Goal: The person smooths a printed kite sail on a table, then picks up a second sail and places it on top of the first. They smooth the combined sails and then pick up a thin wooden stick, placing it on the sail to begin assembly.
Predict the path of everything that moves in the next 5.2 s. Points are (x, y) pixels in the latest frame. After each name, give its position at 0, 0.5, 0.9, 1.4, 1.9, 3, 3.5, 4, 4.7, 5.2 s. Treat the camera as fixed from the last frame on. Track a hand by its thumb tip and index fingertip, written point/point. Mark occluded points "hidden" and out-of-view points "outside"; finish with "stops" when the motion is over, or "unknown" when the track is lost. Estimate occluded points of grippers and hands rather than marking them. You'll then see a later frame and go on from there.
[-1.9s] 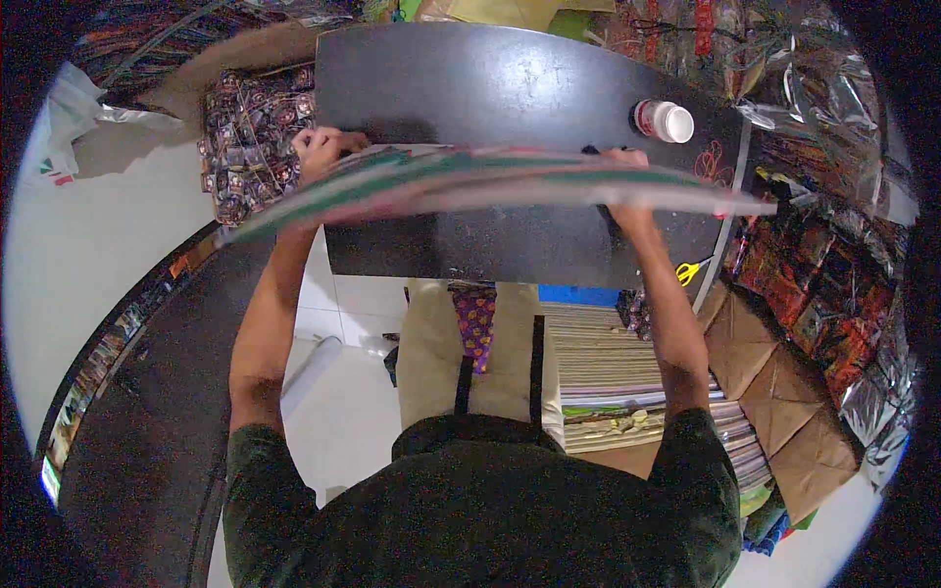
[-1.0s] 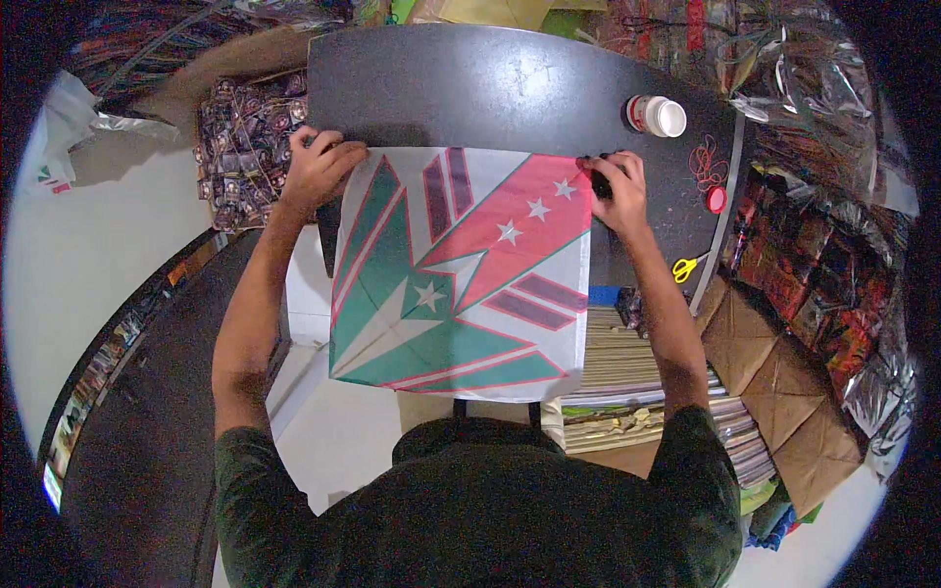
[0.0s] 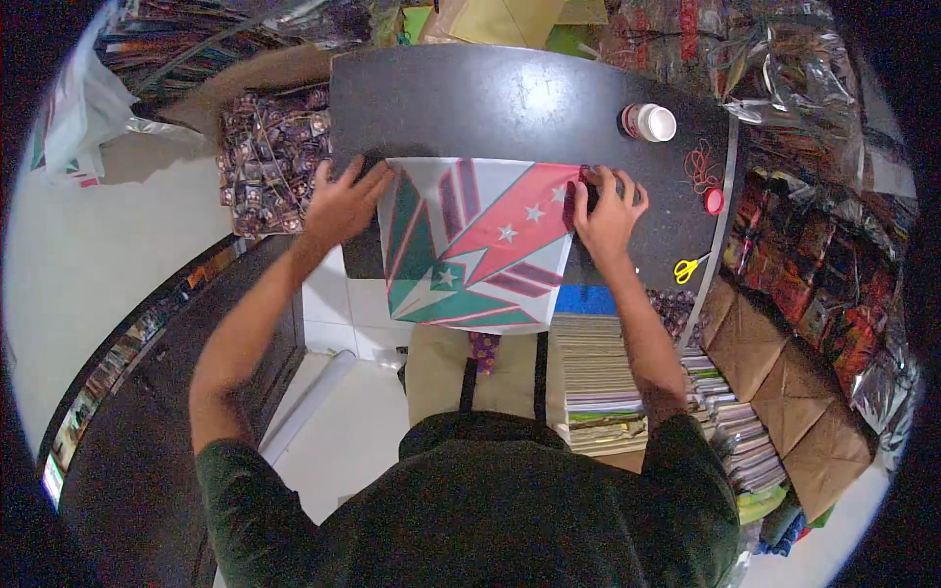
left hand: (372, 197)/(389, 171) (457, 194)/(394, 161) (490, 159)/(410, 141) (487, 158)/(412, 141) (503, 162)/(409, 139) (455, 155)/(368, 139) (396, 153)/(321, 149) (395, 153)/(324, 151) (409, 309)/(410, 297) (395, 298)/(405, 286)
right hand: (580, 187)/(597, 169) (557, 181)/(597, 172) (521, 167)/(582, 163) (555, 163)/(592, 164) (571, 165)/(595, 163) (561, 167)/(591, 167) (559, 167)/(594, 166) (569, 161)/(595, 163) (621, 239)/(623, 238) (672, 228)/(666, 238)

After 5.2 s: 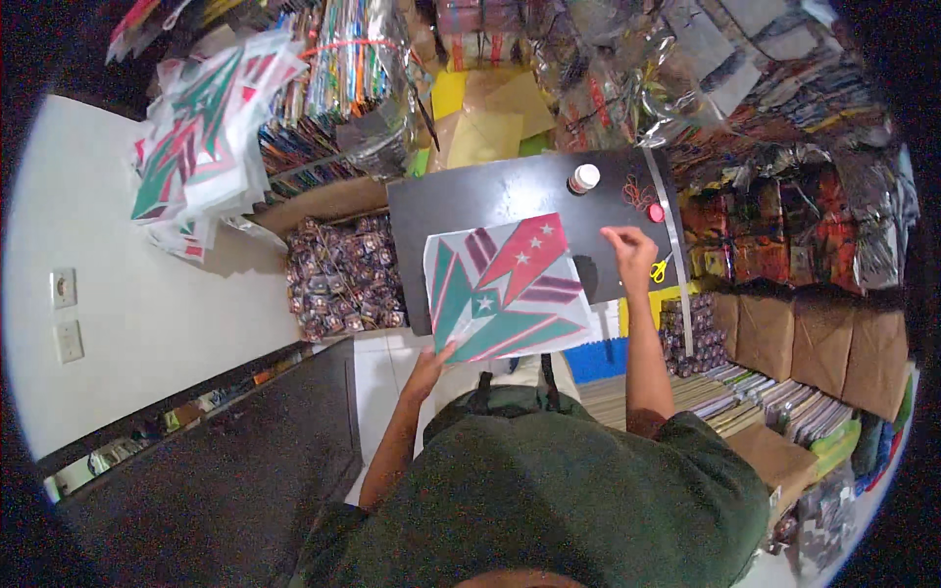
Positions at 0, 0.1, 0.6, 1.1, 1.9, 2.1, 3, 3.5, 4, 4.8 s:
white kite with green wings and red three-star stripe: (504, 285) (502, 274) (491, 218) (459, 184) (453, 180) (436, 180) (383, 192) (359, 190) (330, 161) outside
left hand: (453, 342)/(458, 339) (453, 332)/(458, 327) (496, 288)/(493, 285) (494, 274)/(492, 270) (513, 272)/(500, 261) (511, 276)/(500, 268) (316, 289)/(318, 283) (293, 308)/(296, 300) (300, 303)/(292, 284) (257, 258)/(263, 252)
right hand: (613, 227)/(615, 238) (639, 220)/(640, 226) (640, 265)/(639, 274) (577, 252)/(576, 270) (539, 295)/(540, 296) (542, 277)/(526, 276) (437, 313)/(448, 314) (427, 317)/(429, 305) (440, 245)/(433, 228) outside

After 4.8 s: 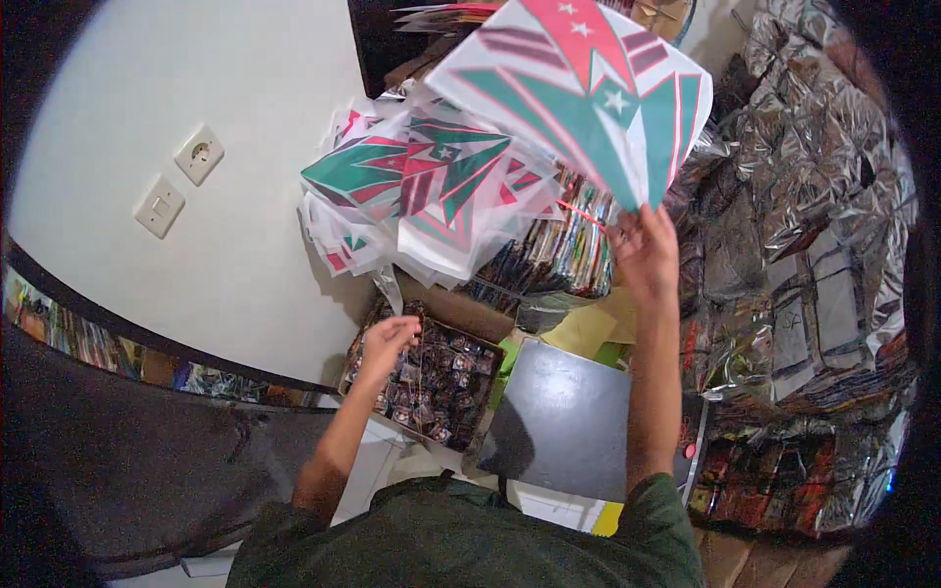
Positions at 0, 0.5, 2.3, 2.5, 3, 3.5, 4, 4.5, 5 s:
white kite with green wings and red three-star stripe: (591, 76) outside hidden hidden hidden hidden hidden hidden hidden
white sail with red zigzag and dark star: hidden hidden hidden (463, 235) (513, 220) (626, 259) (510, 304) (483, 363) (500, 379)
loose white sail with red three-star stripe: (448, 179) (448, 179) (439, 195) (428, 179) (431, 187) (425, 184) (415, 186) stops
left hand: (412, 324)/(415, 322) (421, 248)/(415, 248) (435, 257)/(435, 254) (385, 207)/(392, 211) (346, 193)/(354, 190) (353, 174)/(318, 154) (427, 306)/(449, 316) (426, 361)/(438, 366) (449, 384)/(463, 387)
right hand: (644, 206)/(638, 195) outside/(556, 10) (462, 264)/(459, 273) (484, 261)/(481, 269) (572, 243)/(564, 241) (748, 284)/(736, 269) (413, 353)/(415, 337) (393, 404)/(407, 400) (531, 412)/(553, 414)

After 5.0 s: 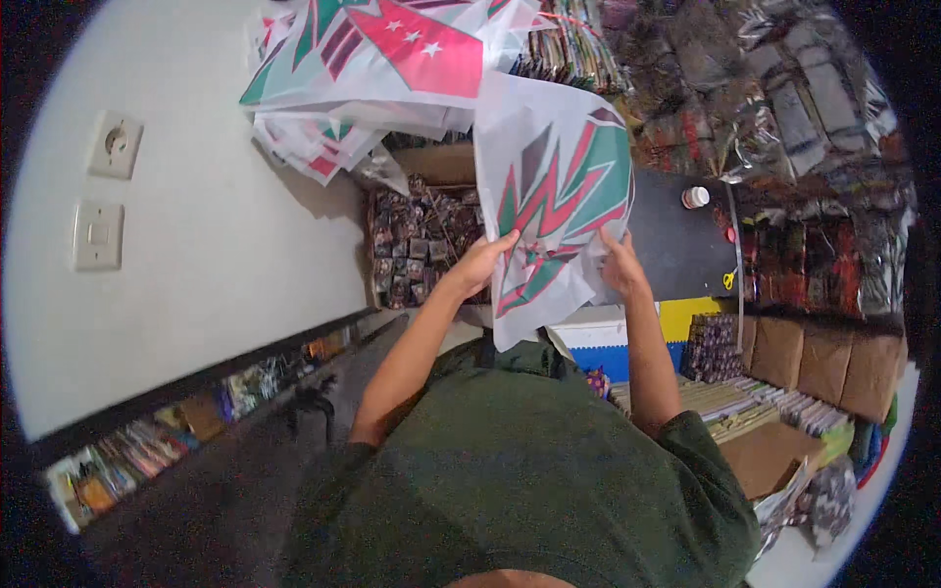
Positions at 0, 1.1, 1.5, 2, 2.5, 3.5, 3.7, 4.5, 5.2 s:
white sail with red zigzag and dark star: (556, 206) (588, 243) (581, 239) (581, 236) (578, 247) (608, 240) (601, 247) (602, 243) (619, 231)
left hand: (516, 230)/(525, 228) (562, 273)/(554, 274) (551, 270)/(544, 270) (547, 277)/(540, 273) (537, 285)/(530, 282) (558, 260)/(548, 258) (546, 251)/(536, 250) (532, 258)/(520, 247) (581, 183)/(575, 166)
right hand: (600, 229)/(611, 227) (637, 232)/(635, 231) (632, 226)/(627, 225) (632, 226)/(629, 222) (631, 240)/(630, 239) (661, 255)/(659, 257) (652, 258)/(652, 263) (648, 266)/(646, 265) (612, 311)/(607, 313)

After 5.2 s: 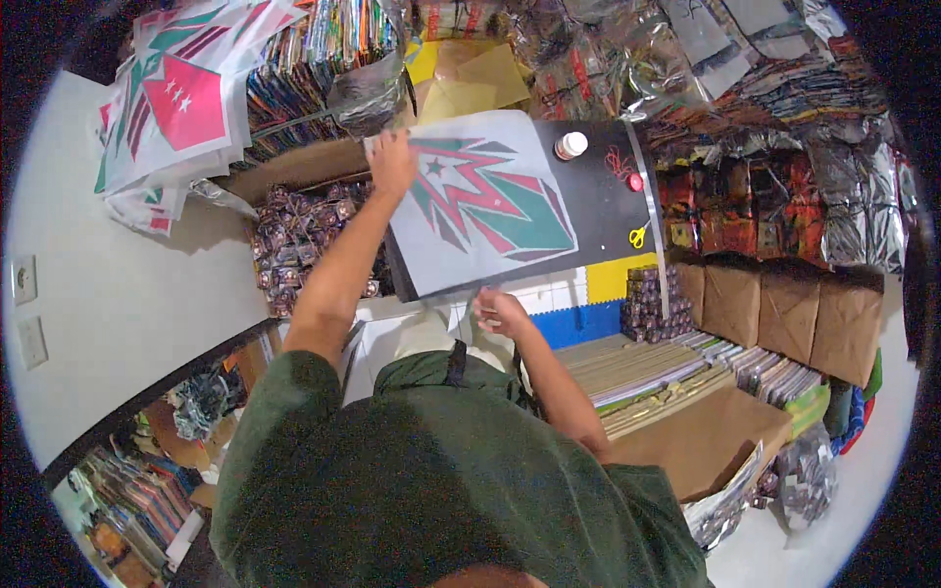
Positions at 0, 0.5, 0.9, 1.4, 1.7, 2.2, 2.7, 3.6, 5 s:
left hand: (420, 160)/(411, 142) (438, 274)/(438, 226) (430, 278)/(426, 232) (433, 278)/(430, 236) (434, 273)/(429, 232) (440, 274)/(436, 233) (442, 277)/(437, 233) (446, 226)/(429, 197) (451, 232)/(425, 203)
right hand: (482, 294)/(480, 296) (531, 279)/(533, 279) (528, 232)/(532, 213) (526, 258)/(523, 216) (523, 258)/(524, 216) (526, 262)/(525, 220) (525, 260)/(528, 220) (453, 228)/(449, 198) (480, 190)/(483, 159)

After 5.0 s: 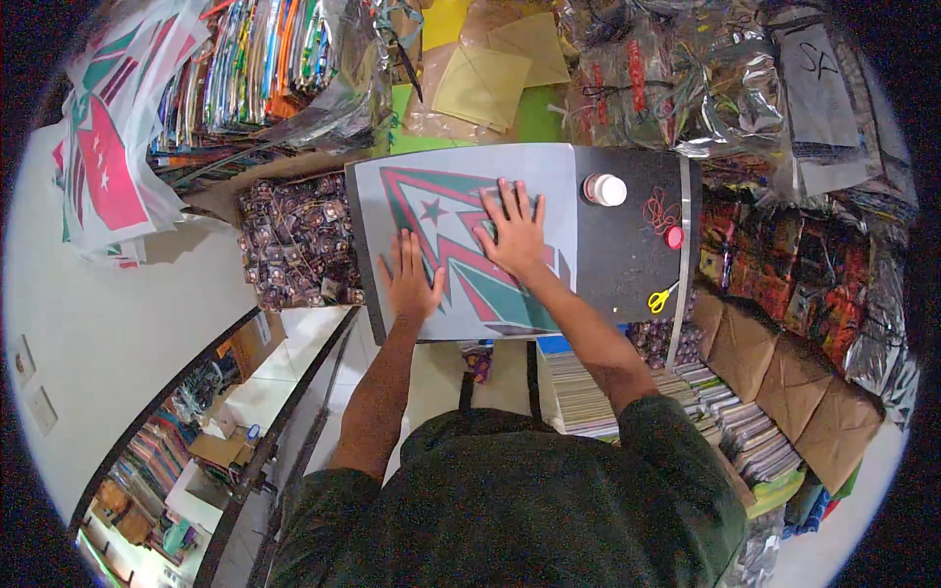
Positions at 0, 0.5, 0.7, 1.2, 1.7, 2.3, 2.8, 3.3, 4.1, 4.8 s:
left hand: (441, 268)/(411, 234) (459, 250)/(437, 212) (486, 224)/(474, 180) (413, 201)/(386, 166) stops
right hand: (478, 228)/(486, 189) (489, 226)/(497, 187) (490, 225)/(497, 186) (494, 214)/(510, 176) (456, 219)/(454, 179) (497, 189)/(511, 154) (572, 146)/(574, 135) (572, 146)/(575, 140) (571, 160)/(572, 150) (570, 157)/(577, 155)

